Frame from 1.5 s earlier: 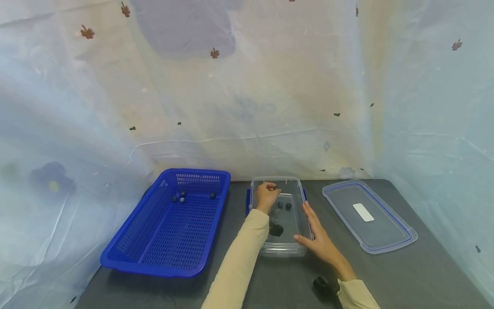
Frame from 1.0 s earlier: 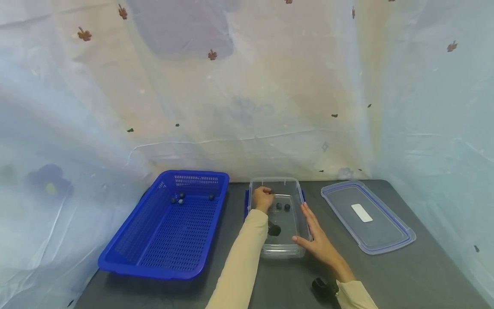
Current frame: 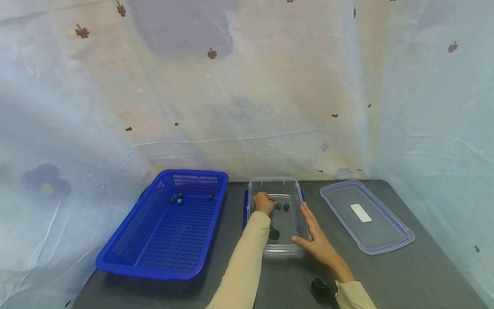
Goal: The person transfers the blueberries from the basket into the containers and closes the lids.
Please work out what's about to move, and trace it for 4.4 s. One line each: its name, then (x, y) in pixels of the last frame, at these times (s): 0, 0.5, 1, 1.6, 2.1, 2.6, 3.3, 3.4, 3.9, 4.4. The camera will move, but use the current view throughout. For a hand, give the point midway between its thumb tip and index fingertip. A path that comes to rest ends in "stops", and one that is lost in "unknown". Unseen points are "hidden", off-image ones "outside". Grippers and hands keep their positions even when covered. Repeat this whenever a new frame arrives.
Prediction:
left hand: (272, 203) (272, 193) (263, 180) (230, 167) (199, 171) (199, 181) (203, 195) (205, 195) (207, 199) (209, 199)

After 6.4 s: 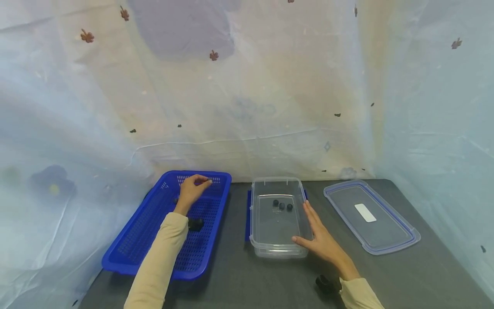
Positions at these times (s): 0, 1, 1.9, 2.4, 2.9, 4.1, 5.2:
dark blueberry: (211, 181) (242, 176) (276, 183) (284, 183) (289, 187) (289, 209) (288, 213)
left hand: (205, 181) (237, 178) (273, 184) (281, 183) (287, 187) (285, 210) (286, 204)

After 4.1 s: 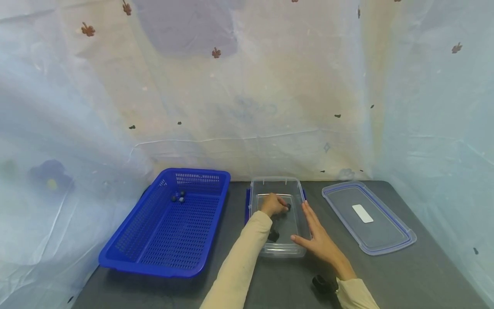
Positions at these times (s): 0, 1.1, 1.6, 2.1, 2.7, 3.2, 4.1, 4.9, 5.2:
left hand: (284, 210) (285, 204) (283, 194) (274, 186) (244, 180) (202, 170) (175, 179) (177, 192) (178, 196)

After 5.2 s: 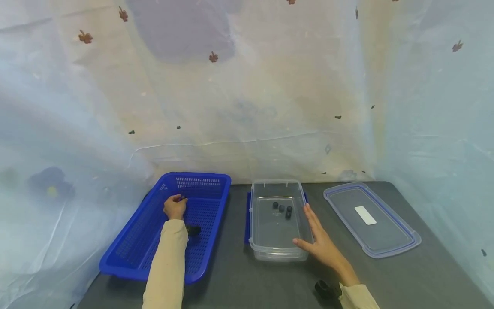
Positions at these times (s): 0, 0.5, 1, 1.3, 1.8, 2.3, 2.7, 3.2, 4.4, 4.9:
pale blueberry: hidden hidden (183, 204) (183, 203) (184, 203) (182, 200) (180, 195) (185, 189) (201, 178) (220, 173)
left hand: (179, 200) (179, 202) (178, 204) (177, 205) (178, 205) (175, 200) (174, 195) (178, 189) (198, 177) (217, 172)

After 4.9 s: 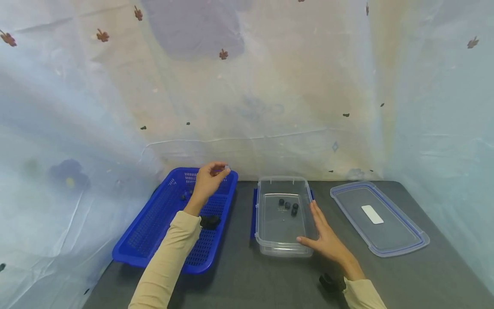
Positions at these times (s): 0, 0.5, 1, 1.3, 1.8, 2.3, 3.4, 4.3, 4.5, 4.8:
pale blueberry: (228, 168) (245, 164) (267, 165) (276, 165) (286, 174) (289, 183) (285, 203) (285, 206) hidden hidden
left hand: (225, 168) (243, 164) (265, 165) (274, 165) (284, 174) (287, 184) (282, 204) (282, 208) (283, 207) (284, 203)

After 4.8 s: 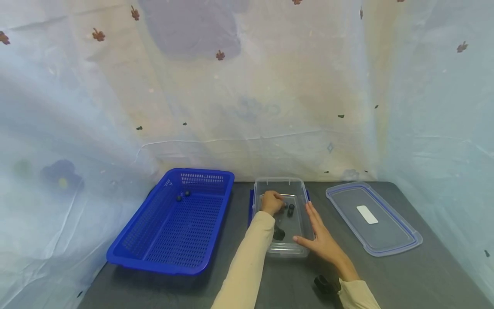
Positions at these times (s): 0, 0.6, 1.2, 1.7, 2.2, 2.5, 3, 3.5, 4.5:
left hand: (281, 203) (285, 192) (285, 180) (283, 173) (265, 167) (247, 161) (218, 161) (199, 166) (188, 178)

